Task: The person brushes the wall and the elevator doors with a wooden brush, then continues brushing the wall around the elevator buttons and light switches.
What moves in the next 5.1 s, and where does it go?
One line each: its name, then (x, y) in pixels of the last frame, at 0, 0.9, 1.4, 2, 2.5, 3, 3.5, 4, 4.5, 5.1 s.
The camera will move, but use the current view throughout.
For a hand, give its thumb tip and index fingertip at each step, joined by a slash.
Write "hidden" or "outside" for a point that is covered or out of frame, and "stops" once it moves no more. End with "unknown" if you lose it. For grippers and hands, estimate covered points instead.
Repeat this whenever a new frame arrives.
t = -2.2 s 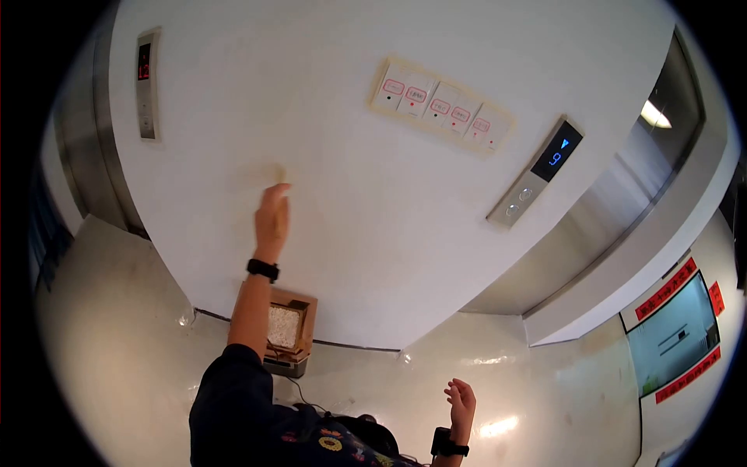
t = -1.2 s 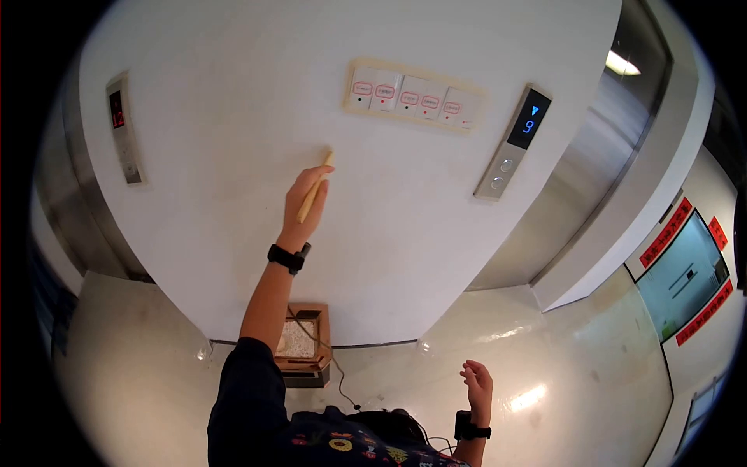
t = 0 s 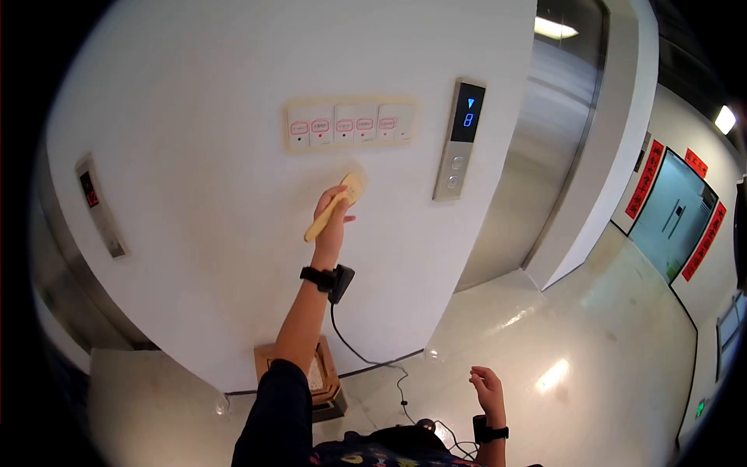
wooden brush: (337, 202) (411, 294) (463, 161) (464, 163) (439, 181) (409, 184) (358, 196) (452, 117) (362, 113) (295, 126)
left hand: (337, 196)/(336, 185) (406, 305)/(408, 295) (323, 318)/(312, 307) (286, 371)/(279, 365) (296, 400)/(286, 397) (298, 440)/(286, 438) (279, 447)/(269, 444) (242, 428)/(236, 424) (221, 448)/(217, 442) outside
right hand: (474, 376)/(474, 369) (401, 316)/(406, 280) (477, 162)/(471, 160) (474, 151)/(467, 153) (452, 198)/(445, 192) (414, 204)/(405, 196) (378, 200)/(367, 199) (451, 118)/(447, 120) (383, 102)/(379, 108) (298, 124)/(298, 122)

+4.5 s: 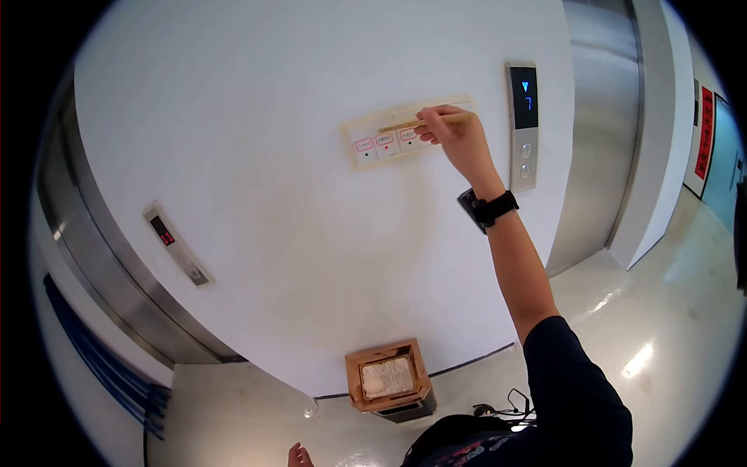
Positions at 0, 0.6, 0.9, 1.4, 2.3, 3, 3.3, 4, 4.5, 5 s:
wooden brush: (417, 123) (354, 148) (352, 187) (381, 201) (449, 183) (449, 182) (424, 184) (383, 223) (395, 241) (417, 247)
left hand: (302, 449)/(299, 444) outside outside outside outside outside outside outside outside (303, 465)/(299, 460)
right hand: (435, 108)/(433, 114) (356, 146)/(357, 144) (354, 188)/(353, 187) (394, 200)/(391, 197) (455, 193)/(453, 188) (452, 191)/(450, 185) (442, 194)/(439, 189) (416, 217)/(409, 212) (412, 244)/(405, 233) (431, 256)/(425, 253)

